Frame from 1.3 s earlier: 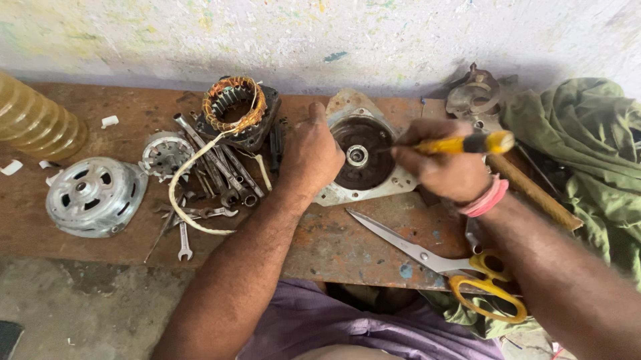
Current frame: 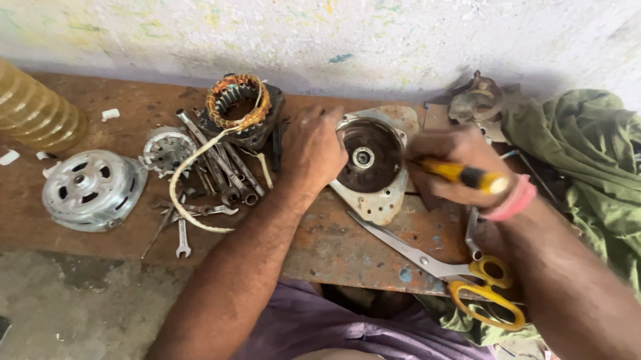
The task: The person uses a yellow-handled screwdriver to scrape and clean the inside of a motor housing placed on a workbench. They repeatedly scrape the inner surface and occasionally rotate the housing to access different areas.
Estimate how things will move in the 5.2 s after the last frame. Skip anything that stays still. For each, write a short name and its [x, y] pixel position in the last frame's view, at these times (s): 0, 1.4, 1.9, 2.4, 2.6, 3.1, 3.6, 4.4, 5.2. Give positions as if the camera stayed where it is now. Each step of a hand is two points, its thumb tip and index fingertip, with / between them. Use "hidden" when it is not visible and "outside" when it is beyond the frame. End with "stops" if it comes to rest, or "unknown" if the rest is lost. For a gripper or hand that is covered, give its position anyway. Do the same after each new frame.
yellow-handled screwdriver: [449, 171] [435, 185] [416, 191] [439, 177] [436, 177] [419, 183] [430, 185] [436, 176] [448, 176]
left hand: [342, 135]/[339, 109] [339, 134]/[337, 112] [336, 137]/[335, 111] [329, 139]/[331, 115] [332, 135]/[334, 112] [329, 138]/[332, 116] [330, 135]/[332, 118] [335, 134]/[336, 115] [348, 140]/[304, 94]
right hand: [407, 168]/[403, 164] [410, 172]/[400, 167] [408, 173]/[398, 163] [407, 168]/[399, 162] [413, 165]/[400, 160] [399, 167]/[393, 159] [401, 162]/[394, 160] [403, 170]/[393, 160] [421, 183]/[416, 173]

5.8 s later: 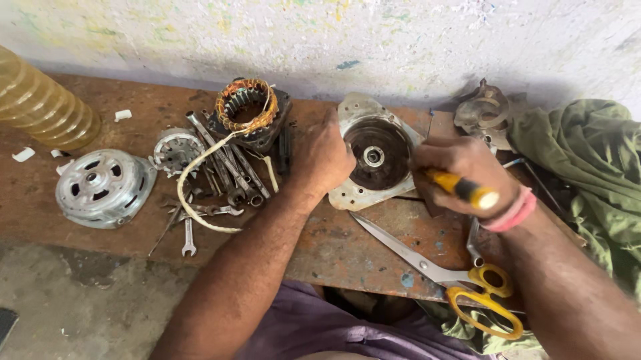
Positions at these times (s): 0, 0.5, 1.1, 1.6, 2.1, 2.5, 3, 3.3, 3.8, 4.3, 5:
yellow-handled screwdriver: [444, 180] [460, 156] [437, 169] [450, 167] [456, 153] [449, 147] [438, 167] [457, 155] [455, 165] [428, 193] [449, 174]
triangular metal motor housing: [375, 156] [374, 154] [374, 153] [376, 154] [378, 154] [377, 153] [375, 153] [377, 156] [376, 153] [360, 156] [362, 154]
left hand: [347, 145]/[328, 106] [350, 143]/[330, 110] [349, 143]/[333, 116] [351, 142]/[334, 112] [352, 144]/[335, 113] [352, 141]/[335, 112] [350, 145]/[331, 110] [349, 144]/[333, 107] [363, 152]/[327, 101] [328, 137]/[329, 126] [328, 135]/[329, 122]
right hand: [418, 182]/[416, 171] [412, 161]/[414, 160] [405, 153]/[412, 155] [408, 158]/[412, 163] [415, 152]/[421, 153] [412, 150]/[419, 150] [409, 148]/[413, 152] [417, 150]/[422, 150] [418, 168]/[419, 163] [395, 183]/[391, 181] [401, 168]/[397, 169]

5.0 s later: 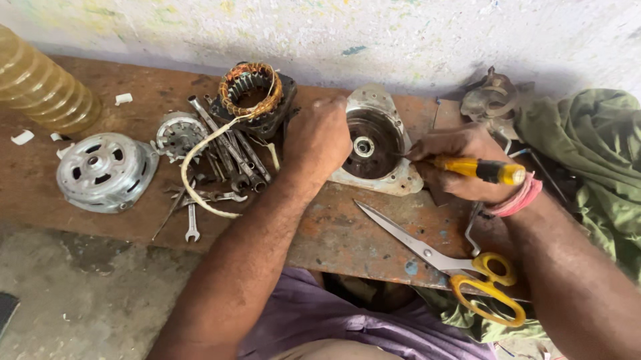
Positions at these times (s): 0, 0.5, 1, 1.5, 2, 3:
yellow-handled screwdriver: [459, 166] [436, 163] [429, 171] [443, 177] [430, 172] [433, 166]
left hand: [336, 125]/[337, 111] [335, 123]/[338, 116] [340, 121]/[339, 124] [337, 123]/[338, 125] [341, 122]/[341, 127] [335, 123]/[336, 126]

